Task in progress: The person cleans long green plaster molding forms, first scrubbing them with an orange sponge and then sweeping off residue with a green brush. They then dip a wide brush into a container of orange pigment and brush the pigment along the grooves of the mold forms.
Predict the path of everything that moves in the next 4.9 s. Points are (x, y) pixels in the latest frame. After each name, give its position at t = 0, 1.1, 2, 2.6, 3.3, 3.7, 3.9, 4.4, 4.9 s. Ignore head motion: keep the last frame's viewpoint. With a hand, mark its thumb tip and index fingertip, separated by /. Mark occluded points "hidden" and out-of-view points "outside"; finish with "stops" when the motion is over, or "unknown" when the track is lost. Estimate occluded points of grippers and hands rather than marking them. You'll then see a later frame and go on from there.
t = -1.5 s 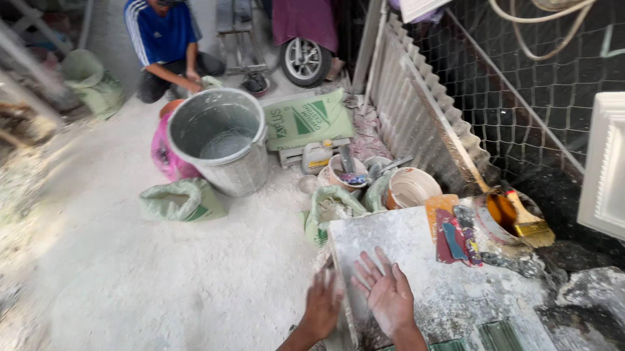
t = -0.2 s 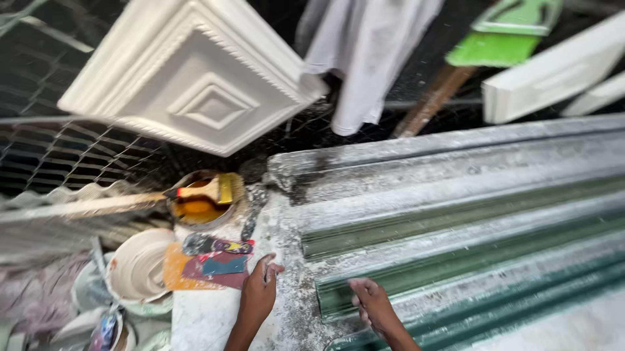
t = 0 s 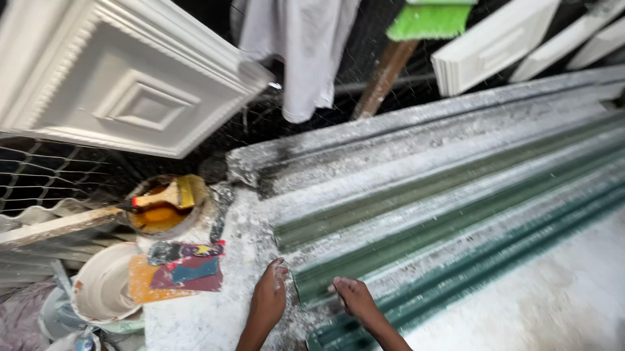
green hand brush: (434, 14) (434, 14) outside (367, 300) outside outside outside outside (304, 292)
left hand: (281, 275)/(282, 261) (310, 308)/(293, 295) outside (374, 314)/(354, 306) outside outside outside outside (304, 303)/(286, 298)
right hand: (336, 278)/(330, 288) (430, 302)/(459, 307) (486, 26)/(485, 7) (326, 269)/(312, 265) outside outside outside (418, 327)/(402, 344) (410, 261)/(397, 269)

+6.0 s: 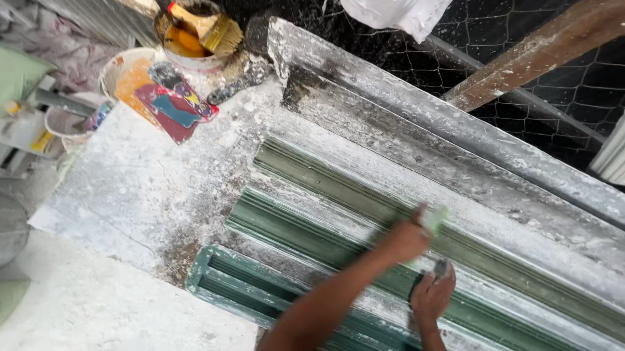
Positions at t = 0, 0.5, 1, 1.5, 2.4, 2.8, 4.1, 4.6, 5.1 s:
green hand brush: (434, 220) (347, 176) (429, 195) (378, 166) (560, 298) (412, 235) (344, 247) (208, 271) (224, 282)
left hand: (426, 236)/(415, 203) (345, 170)/(344, 163) (440, 208)/(436, 189) (396, 175)/(389, 168) (534, 301)/(539, 275) (414, 249)/(409, 222) (358, 266)/(352, 250) (228, 289)/(221, 259) (245, 290)/(233, 265)
right hand: (431, 272)/(450, 262) (428, 273)/(442, 262) (423, 273)/(439, 262) (551, 313)/(572, 306) (553, 314)/(564, 301) (548, 313)/(557, 298) (450, 319)/(452, 307) outside/(459, 343) outside

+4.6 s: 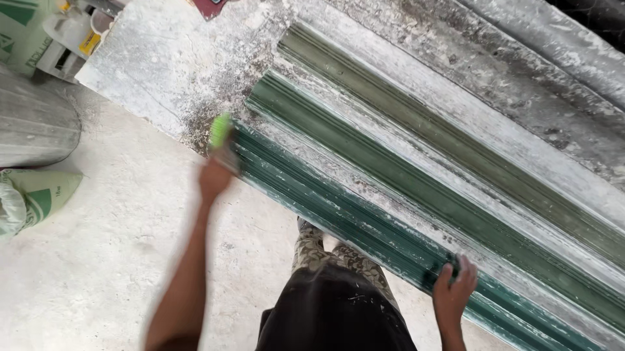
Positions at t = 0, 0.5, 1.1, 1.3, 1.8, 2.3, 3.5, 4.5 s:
green hand brush: (223, 137) (236, 149) (420, 240) (509, 313) (437, 192) (529, 219) (616, 194) outside
left hand: (240, 157)/(236, 129) (255, 163)/(246, 136) (425, 246)/(419, 220) (507, 307)/(515, 283) (448, 211)/(442, 183) (517, 219)/(521, 189) (619, 197)/(610, 175) outside
right hand: (446, 263)/(459, 253) (486, 320)/(507, 324) outside outside outside outside outside outside

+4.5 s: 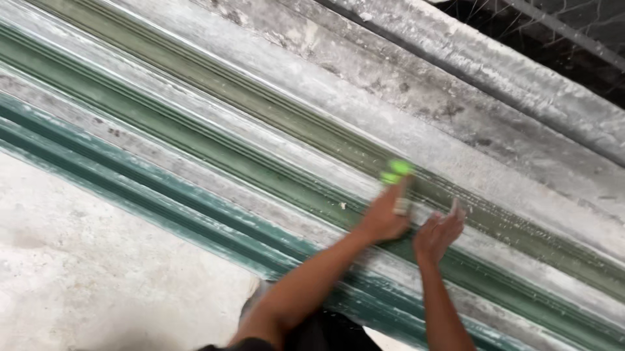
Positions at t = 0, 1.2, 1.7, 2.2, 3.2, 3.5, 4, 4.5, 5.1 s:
green hand brush: (398, 181) (263, 231) (155, 186) (245, 219) (205, 187) (146, 178) (155, 179) (149, 181) (94, 174)
left hand: (393, 199)/(392, 166) (273, 244)/(270, 221) (199, 198)/(187, 168) (245, 239)/(229, 214) (230, 209)/(218, 186) (182, 200)/(167, 175) (183, 196)/(167, 172) (183, 195)/(160, 177) (132, 190)/(113, 163)
right hand: (441, 210)/(459, 201) (435, 320)/(444, 313) (412, 314)/(425, 303) (337, 259)/(341, 239) (265, 228)/(259, 197) (234, 213)/(226, 180) (231, 217)/(218, 188) (196, 204)/(186, 171) (177, 190)/(171, 158)

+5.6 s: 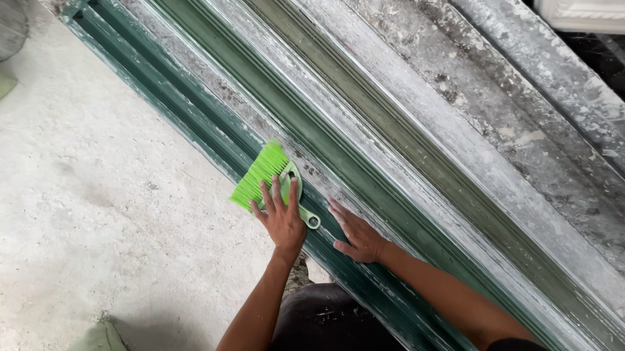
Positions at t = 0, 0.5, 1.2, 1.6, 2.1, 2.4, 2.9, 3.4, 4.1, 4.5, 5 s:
green hand brush: (270, 181) (276, 182) (234, 152) (236, 152) (234, 145) (194, 77) (446, 310) (453, 333) (385, 254) (386, 259) (386, 259)
left hand: (290, 205)/(293, 180) (292, 207)/(294, 180) (257, 182)/(251, 154) (258, 175)/(251, 150) (256, 165)/(250, 137) (214, 101)/(188, 61) (427, 319)/(447, 286) outside/(453, 317) (386, 276)/(390, 257) (390, 284)/(392, 264) (389, 286)/(391, 266)
right hand: (334, 241)/(330, 206) (316, 214)/(320, 176) (293, 187)/(296, 150) (287, 187)/(288, 150) (293, 164)/(300, 131) (415, 237)/(421, 215) (488, 343)/(484, 329) outside outside/(474, 316) outside/(439, 329) (465, 331)/(466, 291)

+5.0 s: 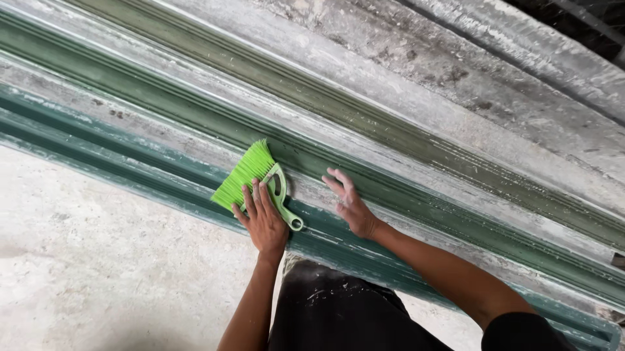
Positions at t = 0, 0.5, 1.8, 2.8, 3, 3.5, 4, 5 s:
green hand brush: (254, 179) (254, 184) (355, 224) (381, 248) (419, 269) (426, 257) (585, 319) (579, 347)
left hand: (269, 204)/(260, 183) (269, 207)/(262, 187) (358, 247)/(351, 224) (385, 254)/(380, 234) (432, 280)/(432, 259) (427, 268)/(416, 246) (558, 312)/(572, 292) (562, 344)/(556, 317)
right hand: (335, 212)/(332, 178) (320, 239)/(306, 211) (451, 237)/(453, 223) (553, 350)/(562, 342) (546, 348)/(556, 344) outside/(582, 345) (617, 328)/(581, 306) (591, 327)/(569, 308)

